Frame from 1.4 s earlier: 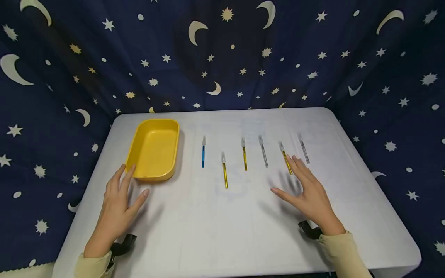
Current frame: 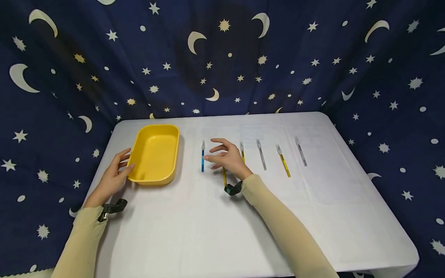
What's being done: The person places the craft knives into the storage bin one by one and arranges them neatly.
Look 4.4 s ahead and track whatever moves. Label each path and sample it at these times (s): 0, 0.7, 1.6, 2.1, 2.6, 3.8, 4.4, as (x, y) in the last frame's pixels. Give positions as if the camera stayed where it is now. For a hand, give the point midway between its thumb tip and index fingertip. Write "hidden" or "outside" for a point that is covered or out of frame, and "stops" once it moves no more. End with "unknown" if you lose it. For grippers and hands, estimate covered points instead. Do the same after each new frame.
blue craft knife: (203, 157) (203, 157) (204, 158) (203, 160) (203, 159) (173, 145) (152, 146)
right hand: (214, 149) (206, 151) (207, 155) (207, 156) (207, 155) (177, 138) (157, 140)

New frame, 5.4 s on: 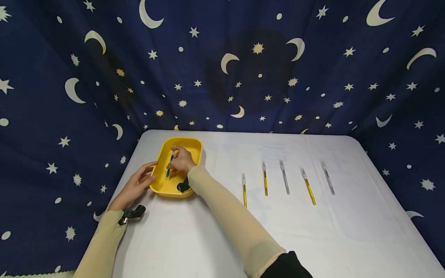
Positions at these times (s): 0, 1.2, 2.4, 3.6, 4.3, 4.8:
right hand: (174, 159) (171, 161) (200, 145) (251, 175) (246, 185) (247, 187)

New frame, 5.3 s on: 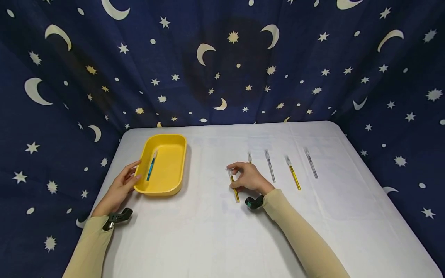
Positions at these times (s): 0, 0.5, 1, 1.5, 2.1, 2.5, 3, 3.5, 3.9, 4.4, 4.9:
gold craft knife: (234, 185) (234, 183) (234, 183) (228, 182) (211, 172) (194, 166) (174, 155) (161, 153) (157, 154) (155, 158) (156, 159)
right hand: (235, 178) (235, 176) (235, 176) (229, 173) (213, 161) (199, 154) (179, 143) (165, 143) (162, 145) (161, 148) (159, 150)

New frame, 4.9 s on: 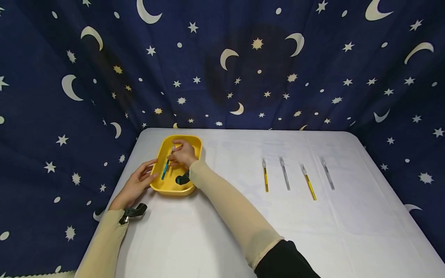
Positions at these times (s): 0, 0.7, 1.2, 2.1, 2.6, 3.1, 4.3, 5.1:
right hand: (175, 151) (176, 155) (175, 156) (178, 142) (180, 138) (199, 146) (273, 156) (272, 166)

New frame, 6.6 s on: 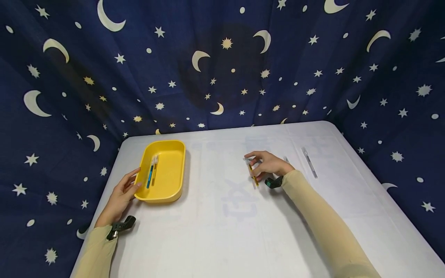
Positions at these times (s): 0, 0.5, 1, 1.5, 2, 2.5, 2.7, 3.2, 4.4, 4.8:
gold craft knife: (252, 172) (249, 171) (241, 169) (222, 169) (200, 168) (177, 162) (168, 161) (158, 162) (159, 169) (159, 169)
right hand: (254, 166) (252, 164) (244, 160) (225, 160) (202, 158) (181, 154) (173, 153) (164, 154) (162, 161) (163, 162)

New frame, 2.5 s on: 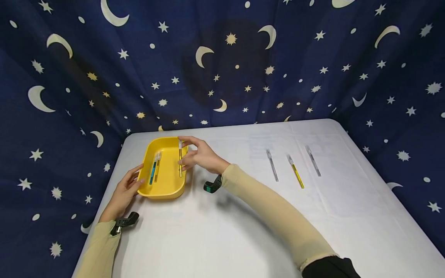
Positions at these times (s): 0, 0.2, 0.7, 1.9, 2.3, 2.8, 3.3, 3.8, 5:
gold craft knife: (180, 159) (171, 158) (161, 159) (162, 165) stops
right hand: (184, 150) (176, 150) (167, 151) (165, 158) (166, 159) (164, 156) (156, 146) (162, 149) (206, 170)

